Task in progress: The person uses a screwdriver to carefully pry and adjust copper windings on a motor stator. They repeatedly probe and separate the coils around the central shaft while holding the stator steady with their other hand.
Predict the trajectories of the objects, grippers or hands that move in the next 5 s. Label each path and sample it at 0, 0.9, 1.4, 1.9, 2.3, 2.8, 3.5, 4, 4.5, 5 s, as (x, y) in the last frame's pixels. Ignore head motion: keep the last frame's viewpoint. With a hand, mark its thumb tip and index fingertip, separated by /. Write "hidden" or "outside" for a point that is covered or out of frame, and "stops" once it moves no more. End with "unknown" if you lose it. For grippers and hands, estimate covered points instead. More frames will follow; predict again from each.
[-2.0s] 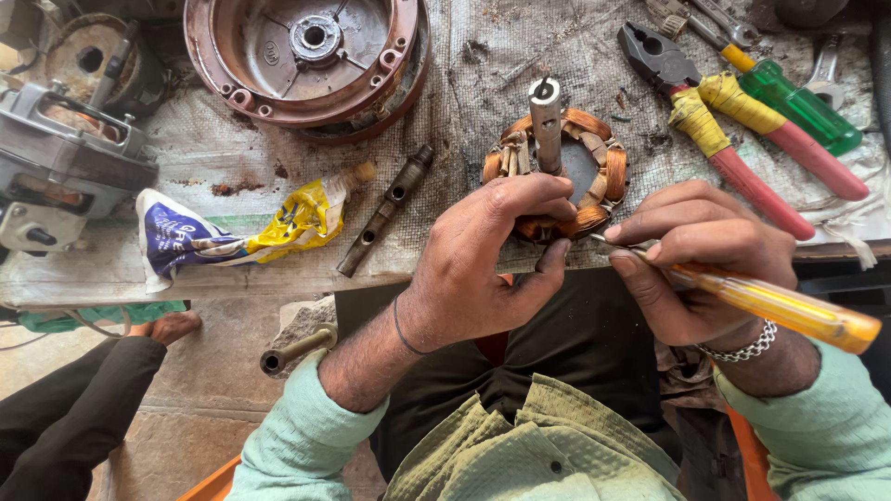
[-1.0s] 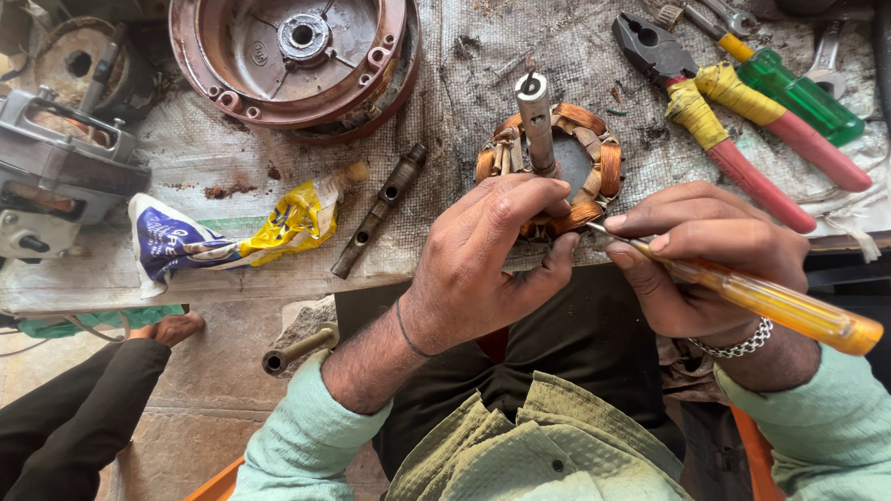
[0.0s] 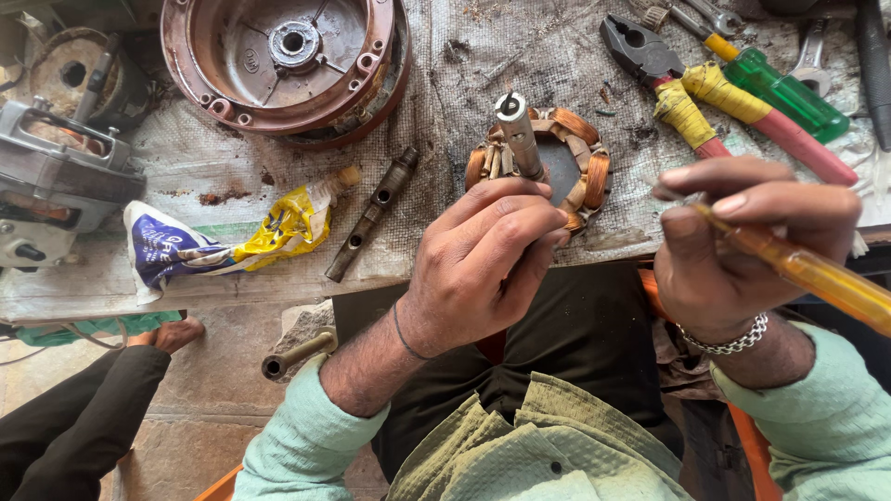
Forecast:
orange-handled tester screwdriver: (787, 260) (779, 229) (740, 248) (701, 269) (687, 278) (633, 287) (634, 288) (638, 289) (628, 289) (631, 292)
left hand: (561, 235)/(560, 214) (552, 237)/(544, 221) (553, 229)/(531, 214) (533, 205)/(532, 182) (556, 248)/(540, 220) (557, 247)/(544, 224) (560, 245)/(541, 233) (560, 248)/(540, 239) (561, 247)/(541, 226) (550, 247)/(557, 241)
right hand: (671, 206)/(741, 196) (680, 176)/(736, 174) (674, 184)/(700, 177) (650, 202)/(664, 190) (640, 211)/(646, 196) (574, 235)/(594, 235) (577, 241)/(600, 239) (576, 239)/(603, 236) (574, 252)/(599, 245) (570, 251)/(603, 246)

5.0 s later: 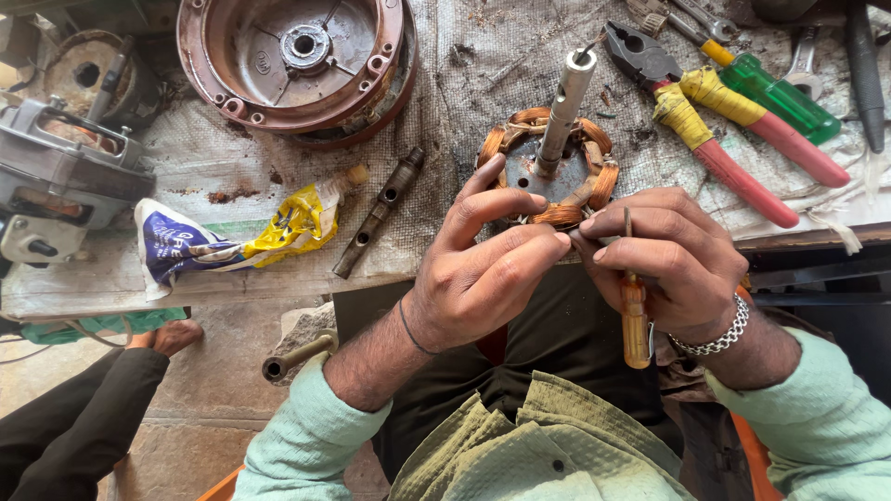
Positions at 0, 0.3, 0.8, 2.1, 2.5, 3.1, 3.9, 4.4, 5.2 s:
orange-handled tester screwdriver: (632, 291) (700, 297) (673, 297) (671, 293) (664, 294) (662, 289) (658, 279) (622, 301) (638, 297)
left hand: (552, 246)/(560, 240) (552, 245)/(561, 234) (550, 234)/(542, 196) (544, 233)/(542, 195) (546, 230)/(540, 196) (546, 231)/(536, 193) (544, 224)/(529, 191) stops
right hand: (571, 251)/(604, 246) (643, 228)/(644, 207) (599, 258)/(625, 241) (590, 256)/(613, 236) (585, 258)/(607, 239) (581, 257)/(604, 234) (595, 224)/(617, 211) (577, 258)/(581, 252) (581, 256)/(609, 249)

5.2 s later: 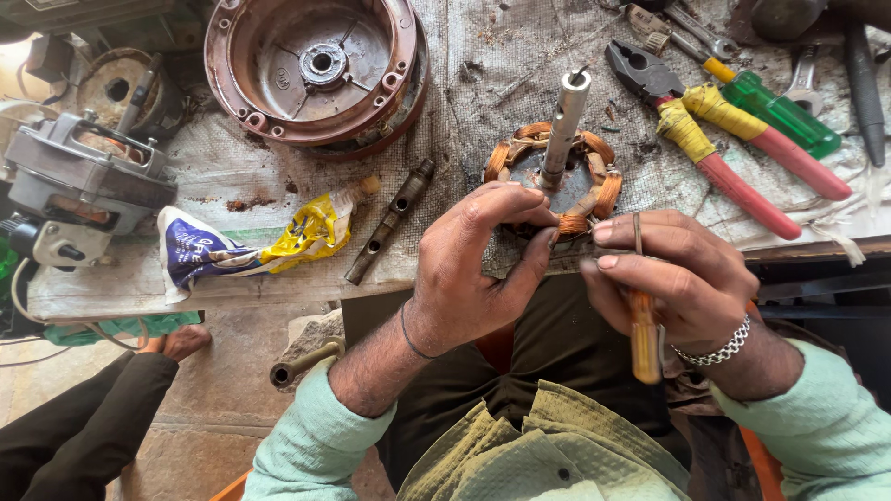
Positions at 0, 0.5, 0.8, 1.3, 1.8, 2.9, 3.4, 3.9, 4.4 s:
orange-handled tester screwdriver: (643, 306) (669, 313) (648, 310) (632, 313) (626, 314) (627, 317) (641, 315) (657, 313) (662, 307)
left hand: (550, 235)/(535, 196) (550, 234)/(538, 205) (551, 233)/(538, 204) (547, 236)/(538, 207) (553, 241)/(544, 201) (552, 238)/(552, 212) (553, 241)/(553, 215) (555, 241)/(555, 218) (527, 236)/(546, 205)
right hand: (587, 265)/(614, 259) (602, 271)/(628, 258) (586, 269)/(607, 258) (578, 272)/(597, 265) (575, 276)/(597, 267) (576, 277)/(599, 267) (588, 279)/(624, 266) (607, 266)/(638, 252) (611, 262)/(643, 243)

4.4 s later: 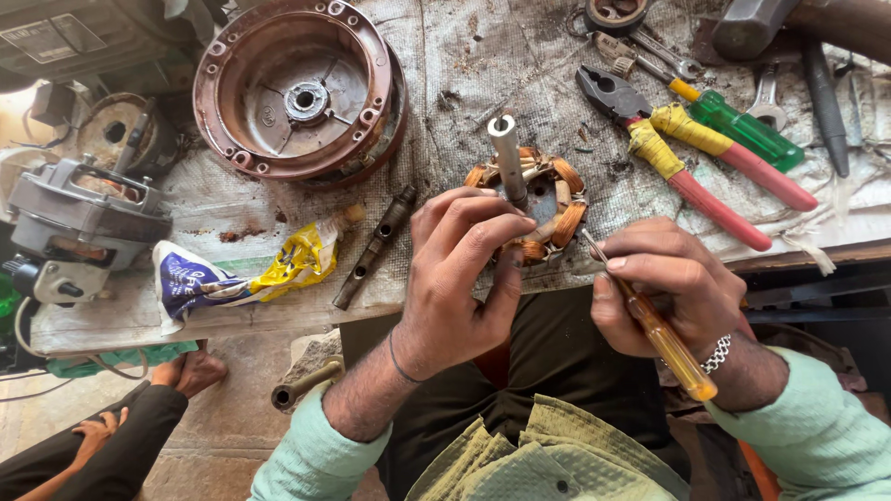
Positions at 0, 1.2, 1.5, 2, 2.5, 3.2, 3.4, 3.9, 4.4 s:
orange-handled tester screwdriver: (647, 319) (626, 310) (619, 316) (618, 314) (620, 315) (676, 310) (666, 308) (670, 284) (682, 223)
left hand: (512, 253)/(528, 223) (539, 276)/(525, 258) (545, 271)/(537, 263) (540, 273)/(532, 265) (544, 272)/(536, 264) (546, 273)/(535, 265) (547, 272)/(536, 265) (547, 271)/(533, 266) (550, 271)/(529, 248)
right hand: (597, 275)/(625, 256) (563, 268)/(590, 263) (570, 273)/(583, 270) (573, 273)/(588, 271) (569, 274)/(584, 272) (596, 279)/(612, 264) (587, 279)/(602, 263) (589, 264)/(595, 243) (590, 254)/(597, 233)

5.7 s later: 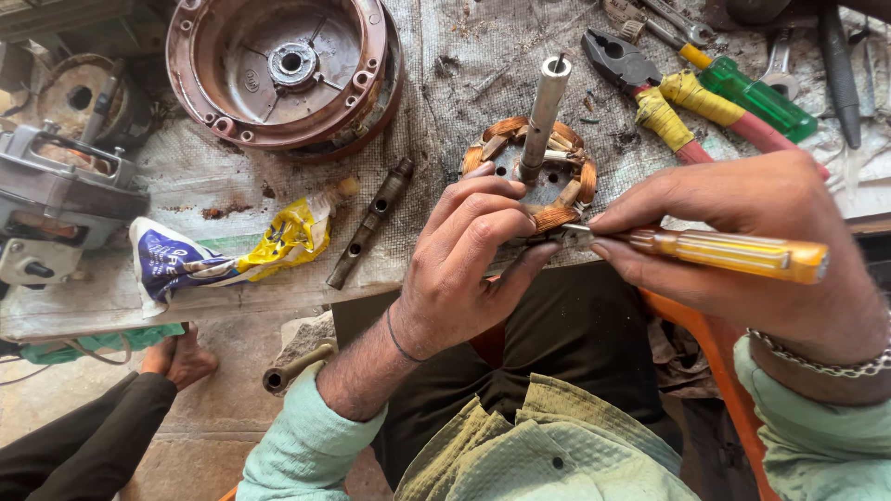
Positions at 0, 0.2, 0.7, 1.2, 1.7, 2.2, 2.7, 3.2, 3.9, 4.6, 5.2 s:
orange-handled tester screwdriver: (696, 246) (699, 245) (694, 258) (683, 173) (642, 124) (614, 141) (722, 225) (615, 325) (593, 322) (587, 316) (599, 310)
left hand: (552, 248)/(529, 223) (553, 249)/(531, 224) (554, 249)/(536, 221) (555, 251)/(533, 222) (554, 249)/(533, 221) (539, 248)/(543, 229) (537, 248)/(537, 230) (534, 243)/(533, 230) (540, 243)/(532, 228) (537, 250)/(533, 230) (548, 246)/(544, 224)
right hand: (612, 256)/(614, 226) (613, 254)/(614, 225) (615, 261)/(611, 234) (588, 228)/(602, 186) (583, 190)/(593, 115) (566, 195)/(582, 150) (626, 245)/(667, 194) (558, 294)/(587, 281) (554, 294)/(573, 281) (551, 280)/(569, 276) (565, 276)/(584, 272)

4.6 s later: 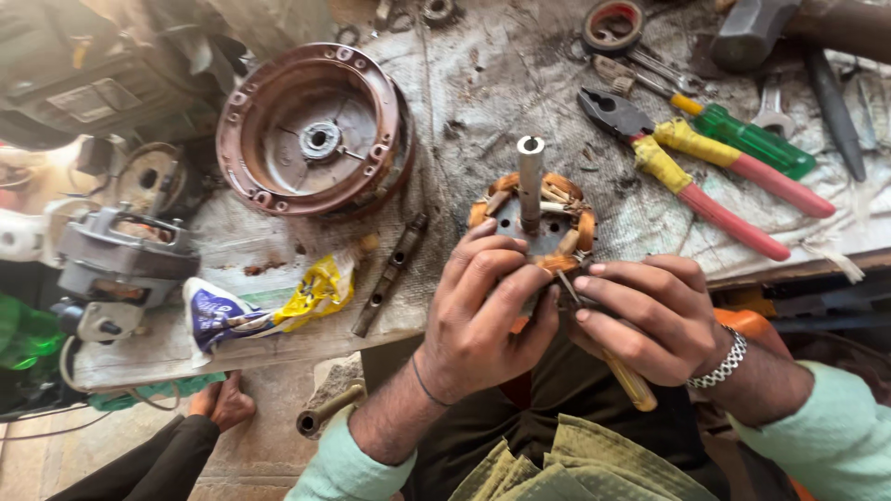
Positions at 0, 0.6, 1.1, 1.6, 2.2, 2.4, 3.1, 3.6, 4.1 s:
orange-handled tester screwdriver: (610, 354) (623, 347) (632, 350) (625, 353) (641, 345) (643, 344) (625, 351) (632, 350) (642, 351)
left hand: (552, 289)/(546, 271) (563, 285)/(557, 264) (569, 296)/(559, 260) (568, 293)/(553, 251) (577, 291)/(553, 249) (577, 294)/(553, 249) (565, 297)/(558, 250) (563, 292)/(558, 245) (555, 277)/(547, 241)
right hand: (571, 318)/(587, 314) (586, 313)/(603, 309) (584, 310)/(609, 311) (589, 317)/(599, 312) (585, 296)/(616, 303) (590, 297)/(623, 303) (591, 319)/(596, 312) (582, 305)/(609, 313) (591, 303)/(629, 314)

